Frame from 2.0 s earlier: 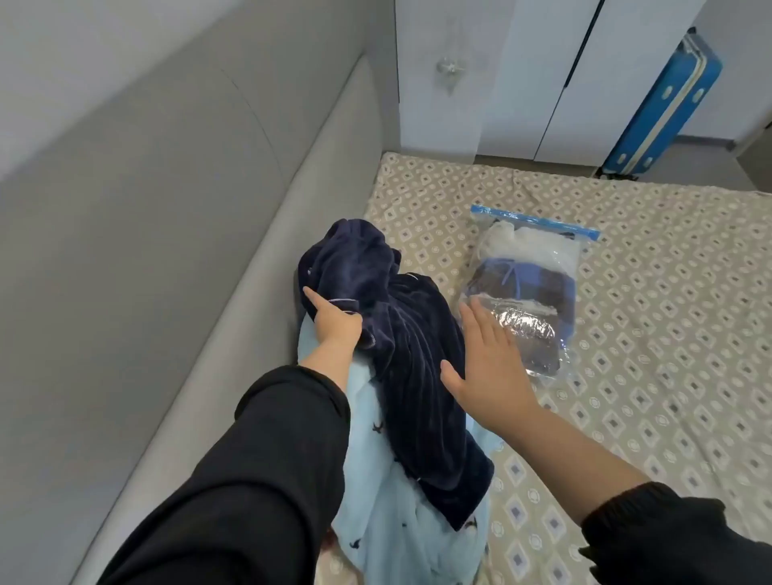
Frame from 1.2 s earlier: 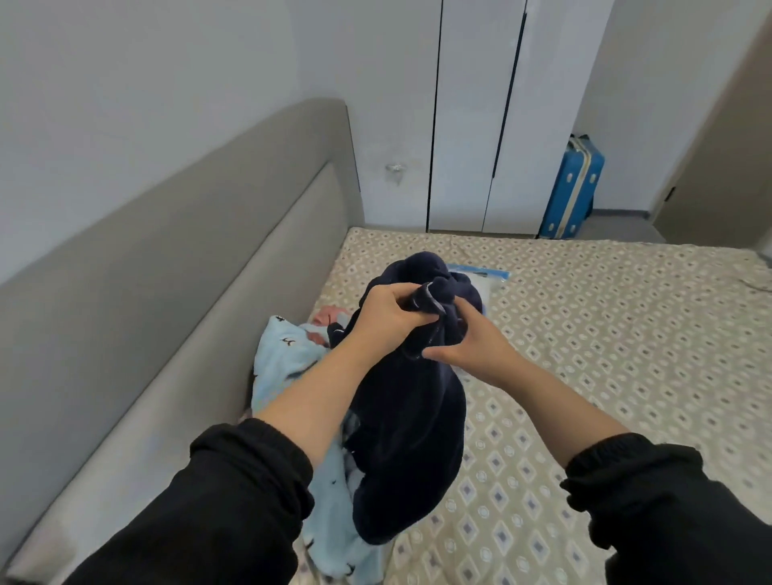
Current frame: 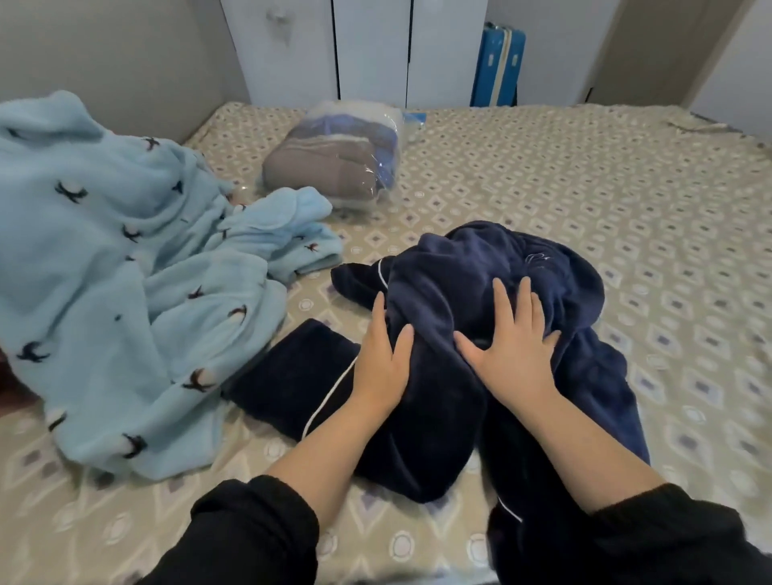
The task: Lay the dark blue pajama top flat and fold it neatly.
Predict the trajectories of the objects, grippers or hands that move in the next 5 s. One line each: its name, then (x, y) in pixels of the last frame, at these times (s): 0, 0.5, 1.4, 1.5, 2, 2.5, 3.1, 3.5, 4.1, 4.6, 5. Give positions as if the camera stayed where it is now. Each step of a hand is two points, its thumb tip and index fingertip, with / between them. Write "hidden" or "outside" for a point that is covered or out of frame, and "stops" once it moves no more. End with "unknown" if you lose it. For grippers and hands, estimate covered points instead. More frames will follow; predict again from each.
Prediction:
dark blue pajama top: (452, 344) (469, 365) (481, 439) (480, 435) (504, 408) (489, 472) (422, 463) (452, 454) (440, 468) (442, 478) (436, 469)
left hand: (409, 323)/(381, 290) (420, 390)/(416, 329) (292, 394)/(281, 343) (435, 480)/(424, 410) (404, 361)/(404, 343) (382, 387)/(379, 386) (166, 413)/(123, 355) (439, 413)/(399, 340) (417, 408)/(394, 351) (436, 389)/(433, 343) (436, 395)/(423, 344)
right hand: (452, 331)/(497, 279) (496, 400)/(505, 354) (548, 443)/(577, 378) (519, 473)/(537, 396) (645, 396)/(680, 340) (576, 395)/(574, 407) (461, 485)/(436, 463) (508, 427)/(521, 401) (506, 353)/(493, 314) (527, 365)/(500, 354) (472, 309)/(474, 314)

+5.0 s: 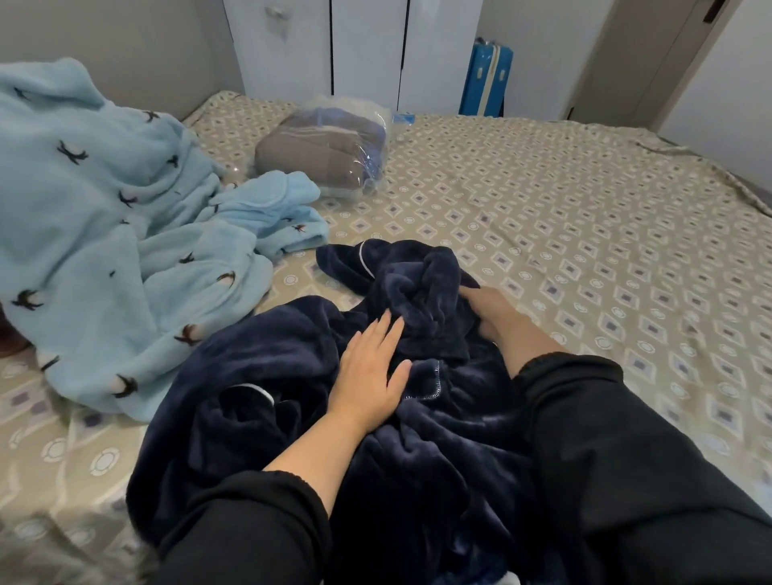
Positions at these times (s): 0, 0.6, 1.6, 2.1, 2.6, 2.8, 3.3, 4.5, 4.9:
dark blue pajama top: (404, 428) (432, 436) (391, 419) (413, 407) (414, 397) (412, 401) (410, 398) (424, 421) (406, 369)
left hand: (407, 358)/(398, 314) (485, 354)/(461, 299) (492, 377)/(495, 326) (547, 380)/(545, 334) (542, 380)/(542, 337) (549, 379)/(541, 336) (534, 375)/(525, 334) (345, 312)/(349, 290) (332, 237)/(339, 237)
right hand: (445, 289)/(447, 295) (574, 308)/(593, 302) (618, 338)/(651, 324) (651, 349)/(662, 351) (763, 365)/outside (617, 363)/(617, 347) (660, 357)/(666, 339) (479, 298)/(493, 264) (491, 253)/(485, 252)

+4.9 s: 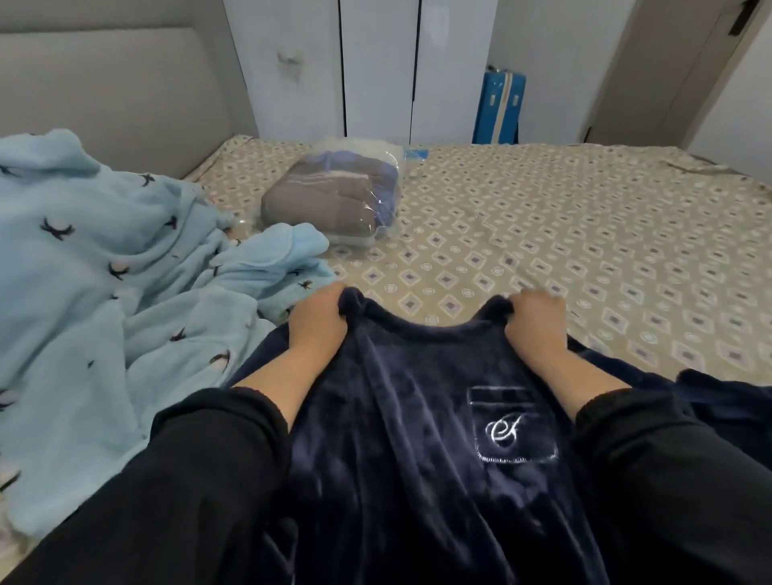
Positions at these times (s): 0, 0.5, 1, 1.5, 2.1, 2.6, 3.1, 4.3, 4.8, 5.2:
dark blue pajama top: (428, 458) (435, 421) (432, 451) (459, 481) (455, 530) (443, 533) (417, 562) (435, 493) (449, 490) (449, 531)
left hand: (339, 303)/(348, 302) (412, 353)/(398, 319) (391, 410)/(387, 376) (248, 510)/(184, 446) (146, 565)/(120, 453) (116, 553)/(152, 523) outside (154, 534)/(152, 471) (276, 565)/(294, 522) outside/(357, 539)
right hand: (522, 313)/(515, 309) (444, 345)/(458, 316) (447, 382)/(460, 365) (350, 523)/(375, 456) (365, 522)/(398, 452) (290, 531)/(313, 438) (143, 470)/(130, 446) (254, 487)/(264, 419) (427, 563)/(437, 494) outside/(457, 560)

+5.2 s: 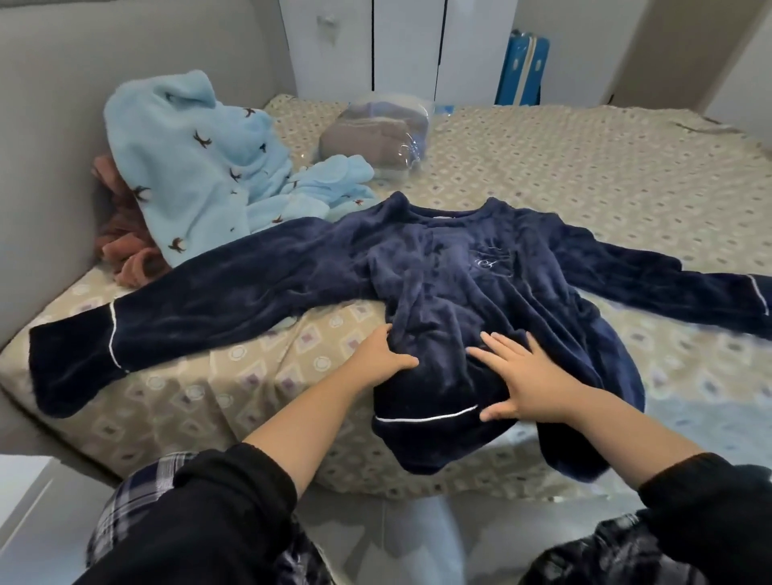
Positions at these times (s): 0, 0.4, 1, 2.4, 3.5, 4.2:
dark blue pajama top: (464, 320) (451, 301) (465, 322) (471, 292) (488, 305) (460, 323)
left hand: (418, 359)/(406, 332) (334, 276)/(314, 258) (426, 392)/(444, 372) (431, 265)/(413, 273) (466, 327)/(442, 327) (393, 344)/(390, 333)
right hand: (475, 408)/(468, 345) (495, 292)/(497, 293) (568, 390)/(534, 350) (566, 326)/(558, 306) (634, 348)/(615, 362) (538, 353)/(529, 343)

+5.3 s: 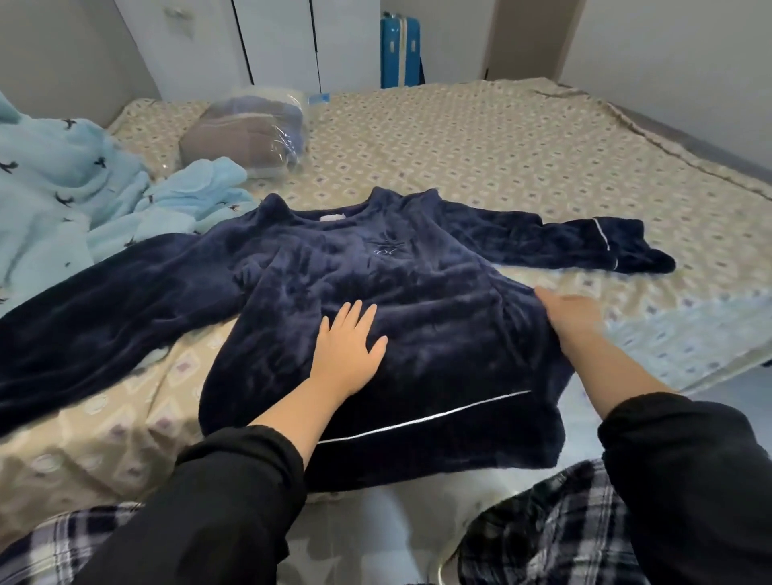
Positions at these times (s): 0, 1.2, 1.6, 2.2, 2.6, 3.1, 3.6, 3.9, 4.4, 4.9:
dark blue pajama top: (374, 320) (371, 320) (368, 317) (369, 314) (353, 319) (354, 327) (352, 327) (363, 323) (359, 320) (351, 321)
left hand: (381, 335)/(370, 302) (378, 335)/(368, 307) (379, 336)/(367, 308) (381, 338)/(373, 309) (255, 332)/(241, 324) (277, 365)/(280, 356) (241, 336)/(241, 326) (298, 347)/(286, 315) (240, 330)/(219, 319) (212, 321)/(191, 285)
right hand: (530, 284)/(536, 311) (520, 331)/(526, 347) (513, 297)/(515, 291) (459, 294)/(466, 276) (374, 327)/(376, 299) (376, 326)/(377, 299) (374, 329)/(373, 301) (433, 311)/(448, 294) (471, 298)/(483, 284) (458, 285)/(460, 269)

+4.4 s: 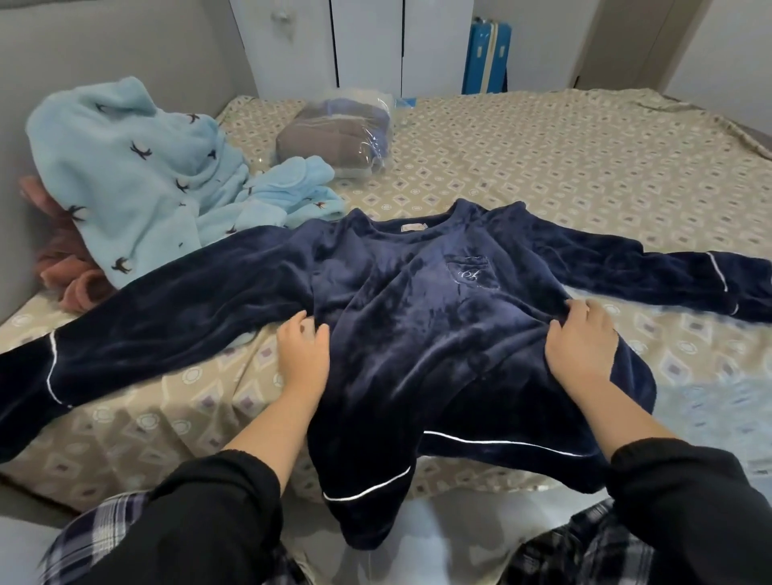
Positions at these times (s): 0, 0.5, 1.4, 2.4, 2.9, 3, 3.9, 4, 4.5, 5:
dark blue pajama top: (434, 332) (427, 331) (414, 329) (418, 298) (416, 309) (417, 311) (433, 321) (434, 320) (437, 321) (443, 331)
left hand: (320, 325)/(301, 312) (295, 312)/(281, 276) (347, 243)/(326, 220) (370, 217)/(346, 202) (388, 262)/(380, 241) (386, 272)/(379, 252) (424, 337)/(424, 308) (423, 336)/(423, 307) (418, 334)/(419, 310) (415, 333)/(418, 311)
right hand: (556, 325)/(572, 311) (544, 309)/(547, 292) (445, 241)/(468, 209) (437, 220)/(457, 206) (438, 262)/(446, 245) (446, 272)/(455, 255) (566, 327)/(589, 333) (573, 316)/(585, 323) (600, 357)/(642, 361) (614, 344)/(626, 353)

